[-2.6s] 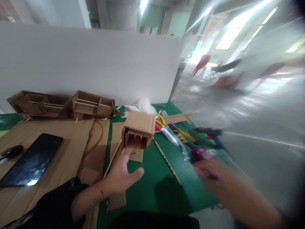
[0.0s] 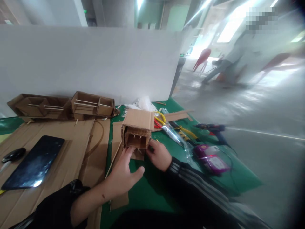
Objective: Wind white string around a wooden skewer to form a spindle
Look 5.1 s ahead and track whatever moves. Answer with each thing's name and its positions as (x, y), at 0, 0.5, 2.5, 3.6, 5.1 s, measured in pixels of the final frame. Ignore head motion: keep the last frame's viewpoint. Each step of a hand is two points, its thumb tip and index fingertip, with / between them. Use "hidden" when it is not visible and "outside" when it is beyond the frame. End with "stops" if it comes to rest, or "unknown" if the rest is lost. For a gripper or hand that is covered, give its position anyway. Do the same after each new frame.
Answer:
cardboard model with wooden sticks and a flat roof: (137, 131) (136, 130) (143, 131) (144, 134) (140, 143)
left hand: (142, 165)/(140, 144) (141, 163)/(138, 141) (138, 163)/(151, 148) (134, 152)/(138, 138) (142, 125)/(142, 128)
right hand: (146, 147)/(143, 146) (144, 137)/(141, 129) unknown

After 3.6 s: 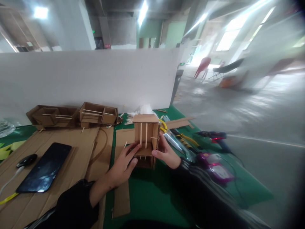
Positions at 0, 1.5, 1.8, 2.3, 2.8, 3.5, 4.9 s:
cardboard model with wooden sticks and a flat roof: (145, 141) (141, 150) stops
left hand: (136, 159)/(139, 145) (143, 133)/(143, 136) stops
right hand: (153, 151)/(154, 128) (150, 151)/(146, 135) stops

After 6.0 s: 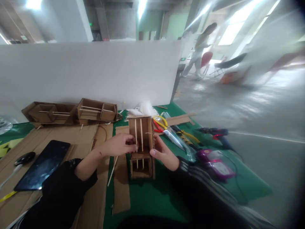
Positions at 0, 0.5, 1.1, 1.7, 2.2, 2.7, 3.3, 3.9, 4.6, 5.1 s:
cardboard model with wooden sticks and a flat roof: (142, 148) (142, 147) (142, 148) (142, 147) (142, 147) (142, 148) (142, 147) (142, 147) (142, 147) (145, 142)
left hand: (138, 148)/(139, 149) (139, 148)/(139, 148) (144, 146)/(143, 147) (145, 146)/(143, 147) (144, 146)/(143, 147) (144, 138)/(143, 140) (144, 139)/(144, 140) (144, 139)/(144, 140) (144, 139)/(143, 139) (123, 124)/(124, 125)
right hand: (151, 150)/(147, 132) (151, 150)/(147, 132) (150, 151)/(147, 133) (151, 150)/(147, 133) (151, 150)/(147, 132) (151, 150)/(148, 133) (150, 150)/(147, 132) (151, 150)/(147, 132) (151, 150)/(147, 133) (153, 142)/(150, 127)

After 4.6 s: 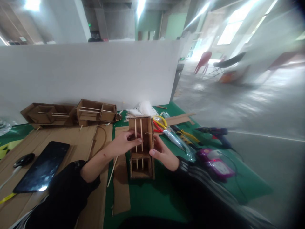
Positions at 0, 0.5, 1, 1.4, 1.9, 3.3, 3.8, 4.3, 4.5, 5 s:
cardboard model with wooden sticks and a flat roof: (142, 148) (143, 142) (93, 121) (99, 122) (114, 121) (113, 118) stops
wooden skewer wound with white string: (135, 112) (135, 112) (135, 112) (135, 112) (135, 112) (135, 112) (135, 112) (135, 106) (142, 90) (150, 137)
loose tangle of white string: (145, 108) (145, 108) (145, 108) (145, 108) (145, 108) (145, 108) (145, 108) (146, 110) (150, 109) (155, 155)
left hand: (143, 139)/(142, 139) (122, 124)/(124, 125) (77, 148)/(82, 145) (114, 160)/(113, 162) (109, 151)/(109, 146) (118, 160)/(116, 164) (117, 159)/(118, 160) (116, 159)/(118, 160) (116, 159)/(119, 157) (141, 165)/(139, 145)
right hand: (150, 150)/(147, 133) (153, 142)/(149, 127) (100, 137)/(107, 115) (106, 145)/(113, 115) (113, 128)/(116, 116) (115, 129)/(123, 106) (141, 116)/(140, 104) (140, 110)/(141, 108) (147, 99)/(149, 98) (162, 151)/(157, 145)

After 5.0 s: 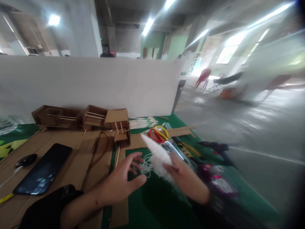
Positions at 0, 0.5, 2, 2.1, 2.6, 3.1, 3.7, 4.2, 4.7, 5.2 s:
wooden skewer wound with white string: (154, 147) (141, 148) (146, 136) (144, 140) (140, 141) (142, 140) (140, 140) stops
loose tangle of white string: (158, 165) (155, 159) (156, 169) (156, 169) (154, 170) (152, 169) (143, 171) (142, 173) (140, 170) (138, 175)
left hand: (143, 175)/(142, 155) (145, 156)/(143, 151) (140, 151)/(142, 142) (139, 151)/(142, 144) (140, 151)/(141, 152) (138, 149)/(138, 148) (138, 149)/(136, 147) (139, 151)/(135, 149) (138, 150)/(135, 148) (139, 151)/(137, 150)
right hand: (165, 163)/(160, 156) (156, 167)/(155, 148) (162, 147)/(162, 147) (160, 149)/(160, 149) (156, 152)/(157, 162) (162, 151)/(161, 158) (160, 152)/(159, 153) (162, 151)/(164, 165) (161, 153)/(162, 164) (160, 152)/(158, 151)

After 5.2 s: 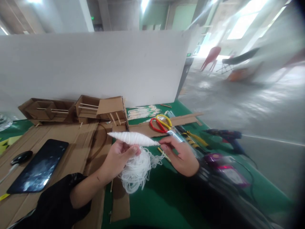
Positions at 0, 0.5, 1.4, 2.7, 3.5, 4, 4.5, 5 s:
wooden skewer wound with white string: (133, 138) (133, 139) (123, 136) (120, 157) (120, 152) (116, 159) (105, 150) (114, 150)
loose tangle of white string: (138, 170) (140, 174) (141, 166) (141, 172) (141, 174) (142, 173) (141, 173) (142, 176)
left hand: (138, 145)/(136, 144) (140, 147)/(139, 145) (128, 137)/(127, 136) (108, 156)/(117, 149) (110, 150)/(122, 152) (100, 152)/(118, 153) (92, 147)/(110, 144) (102, 149)/(112, 159)
right hand: (162, 145)/(160, 144) (158, 147)/(158, 150) (155, 169)/(148, 167) (143, 167)/(140, 166) (149, 165)/(141, 162) (140, 168)/(139, 170) (144, 169)/(142, 170) (151, 163)/(145, 151)

